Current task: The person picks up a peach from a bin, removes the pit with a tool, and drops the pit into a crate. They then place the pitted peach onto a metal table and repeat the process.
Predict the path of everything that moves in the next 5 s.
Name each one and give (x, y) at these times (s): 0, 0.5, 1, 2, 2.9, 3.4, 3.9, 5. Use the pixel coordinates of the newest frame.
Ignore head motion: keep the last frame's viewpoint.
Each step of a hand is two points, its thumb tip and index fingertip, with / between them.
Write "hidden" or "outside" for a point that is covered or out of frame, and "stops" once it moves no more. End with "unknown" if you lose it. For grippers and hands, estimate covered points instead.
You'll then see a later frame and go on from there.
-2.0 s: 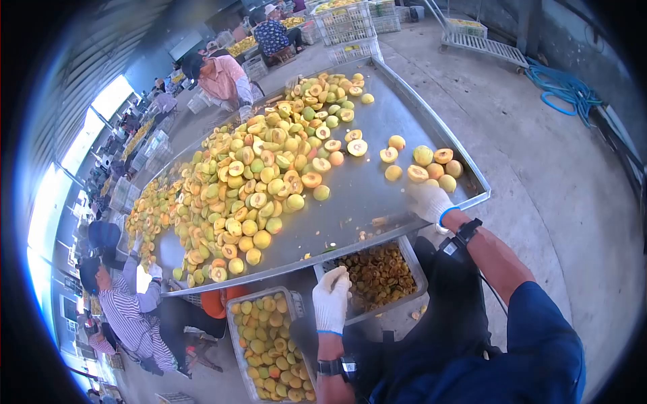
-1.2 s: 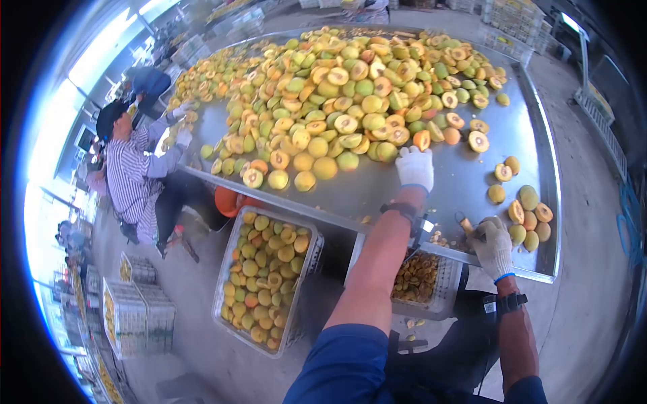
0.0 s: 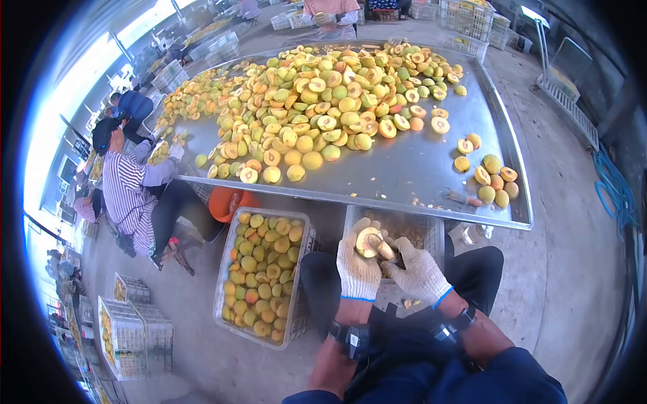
wooden-handled pitting tool: (383, 248) (390, 255) (401, 257) (400, 263) (415, 247) (410, 251) (405, 255) (412, 237)
yellow-green peach half: (368, 241) (378, 247) (393, 239) (392, 247) (268, 296) (238, 306) hidden hidden
yellow peach half: (296, 173) (296, 173) (296, 173) (296, 173) (296, 173) (296, 173) (296, 173) (313, 164)
left hand: (348, 232)/(365, 222) (357, 225)/(379, 227) (378, 215)/(400, 227) (377, 216)/(393, 242) (251, 258)/(241, 252) (248, 311)/(242, 302) (245, 303)/(246, 300) (309, 163)/(308, 153)
right hand: (385, 263)/(394, 247) (393, 270)/(398, 237) (396, 276)/(398, 254) (406, 280)/(402, 280) (420, 243)/(417, 257) (413, 249)/(414, 263) (406, 258)/(406, 270) (408, 253)/(407, 257)

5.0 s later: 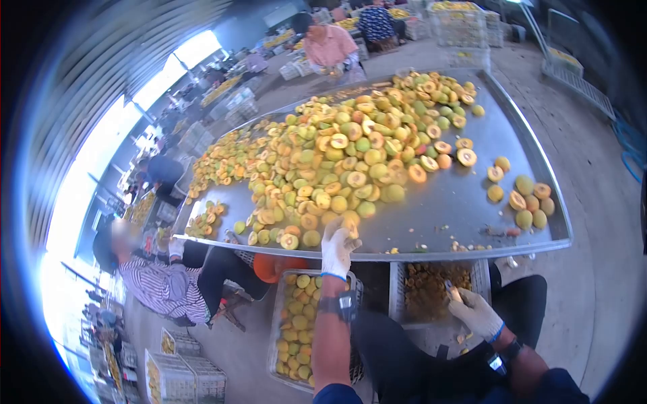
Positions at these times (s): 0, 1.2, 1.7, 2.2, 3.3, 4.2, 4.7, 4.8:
wooden-handled pitting tool: (453, 292) (445, 295) (442, 309) (447, 315) (477, 287) (449, 307) (453, 308) (460, 301)
yellow peach half: (349, 228) (432, 284) (440, 294) (445, 306) (298, 323) (284, 367) hidden hidden
left hand: (345, 229)/(343, 217) (406, 272)/(427, 268) (413, 270)/(440, 280) (428, 280)/(449, 302) (301, 323)/(296, 317) (286, 366)/(282, 363) (284, 343)/(279, 341) (300, 314)/(295, 309)
right hand: (451, 305)/(451, 308) (444, 304)/(450, 289) (441, 317)/(439, 306) (449, 320)/(450, 337) (476, 287)/(476, 301) (447, 308)/(448, 319) (448, 313)/(452, 323) (452, 308)/(453, 314)

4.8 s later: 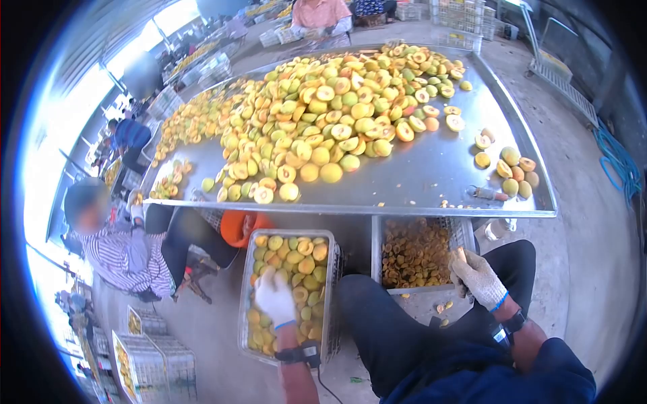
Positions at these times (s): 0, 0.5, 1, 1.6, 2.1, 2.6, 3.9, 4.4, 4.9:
wooden-handled pitting tool: (461, 255) (477, 246) (483, 239) (433, 275) (431, 271) (438, 277) (452, 286) (448, 277) (459, 237)
orange-yellow peach half: hidden (381, 137) (420, 174) (405, 266) (416, 265) (432, 266) (453, 275) (438, 260) (417, 249)
left hand: (277, 276)/(271, 270) (389, 156)/(390, 142) (417, 167)/(415, 163) (385, 259)/(407, 248) (401, 258)/(414, 247) (418, 253)/(429, 249) (454, 249)/(461, 273) (418, 235)/(444, 242) (404, 242)/(408, 233)
right hand: (454, 262)/(454, 270) (471, 249)/(470, 257) (480, 244)/(474, 253) (435, 286)/(437, 279) (432, 282)/(431, 264) (440, 286)/(434, 276) (457, 287)/(464, 304) (455, 278)/(461, 295) (461, 243)/(458, 256)

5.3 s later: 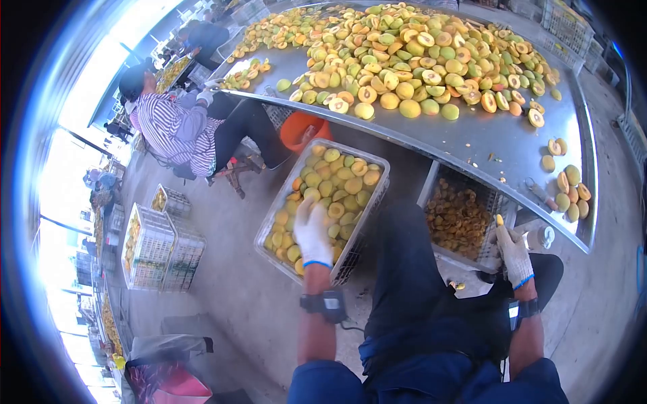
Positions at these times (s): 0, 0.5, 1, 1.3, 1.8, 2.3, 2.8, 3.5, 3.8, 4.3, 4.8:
wooden-handled pitting tool: (499, 222) (491, 226) (479, 226) (474, 225) (482, 228) (472, 226) (469, 224) (474, 218) (487, 222) (501, 246) (502, 228)
orange-yellow peach half: (311, 202) (279, 221) hidden hidden hidden hidden hidden hidden hidden hidden hidden
left hand: (318, 206)/(315, 197) (289, 224)/(276, 217) (302, 219)/(295, 218) (305, 214)/(298, 213) (308, 190)/(302, 183) (299, 202)/(293, 192) (302, 201)/(301, 198) (338, 188)/(335, 180) (485, 217)/(490, 206) (501, 230)/(507, 225) (501, 218)/(505, 208)
right hand: (500, 226)/(494, 243) (492, 231)/(488, 243) (479, 231)/(477, 243) (474, 232)/(473, 243) (482, 235)/(480, 247) (471, 232)/(471, 245) (470, 230)/(467, 241) (473, 225)/(465, 241) (498, 221)/(479, 243) (514, 238)/(492, 258) (509, 225)/(493, 237)

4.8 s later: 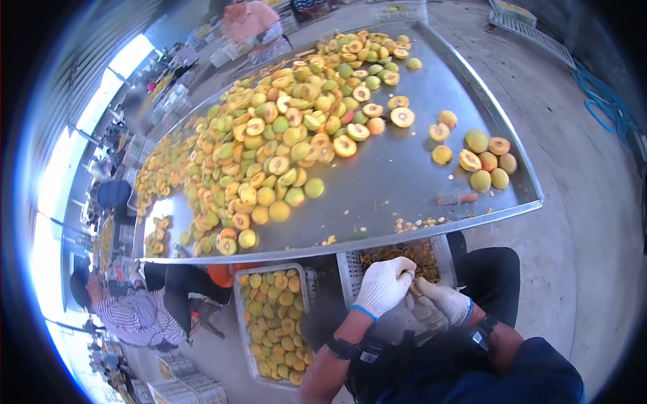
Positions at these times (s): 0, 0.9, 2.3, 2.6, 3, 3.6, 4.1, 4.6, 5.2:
wooden-handled pitting tool: (413, 288) (441, 258) (407, 306) (408, 316) (406, 318) (433, 282) (423, 275) (419, 279) (415, 283)
small yellow peach half: (442, 155) (434, 156) (397, 296) (400, 306) (397, 311) (319, 286) (271, 344) hidden hidden
left hand: (408, 276)/(411, 258) (440, 166)/(436, 150) (366, 284)/(405, 284) (371, 287)/(411, 301) (376, 285)/(402, 317) (319, 292)/(310, 279) (270, 344)/(267, 342) (270, 344)/(268, 342) (283, 231)/(281, 224)
right hand: (420, 279)/(409, 303) (444, 264)/(433, 283) (406, 317)/(407, 307) (404, 323)/(405, 330) (410, 324)/(406, 332) (434, 273)/(434, 293) (426, 275)/(427, 294) (418, 274)/(420, 293) (411, 285)/(414, 301)

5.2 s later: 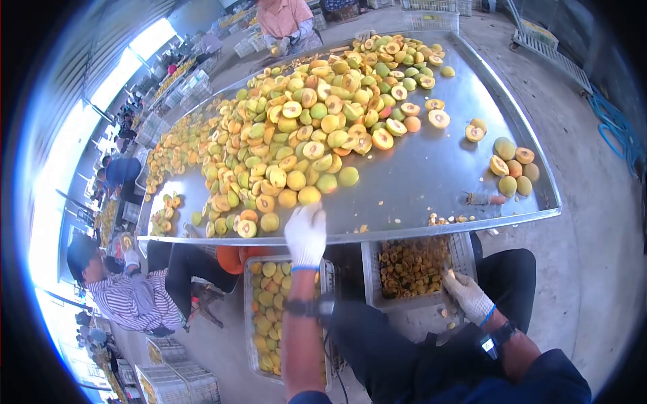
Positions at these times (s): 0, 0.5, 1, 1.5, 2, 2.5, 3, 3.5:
wooden-handled pitting tool: (450, 275) (450, 272) (439, 272) (455, 257) (450, 280) (442, 301) (425, 300) (417, 308)
green-yellow blushed peach half: (327, 183) (338, 192) (395, 259) (418, 274) (413, 269) (404, 282) (408, 290) (404, 296)
left hand: (320, 213)/(317, 206) (340, 196)/(333, 182) (365, 242)/(396, 238) (390, 261)/(421, 253) (395, 273)/(409, 258) (377, 281)/(410, 264) (372, 286)/(409, 269) (363, 290)/(406, 278)
right hand: (446, 277)/(446, 294) (448, 282)/(447, 293) (436, 289)/(439, 285) (445, 271)/(448, 261) (447, 295)/(440, 298) (443, 314)/(438, 313) (426, 313)/(424, 298) (419, 317)/(424, 294)

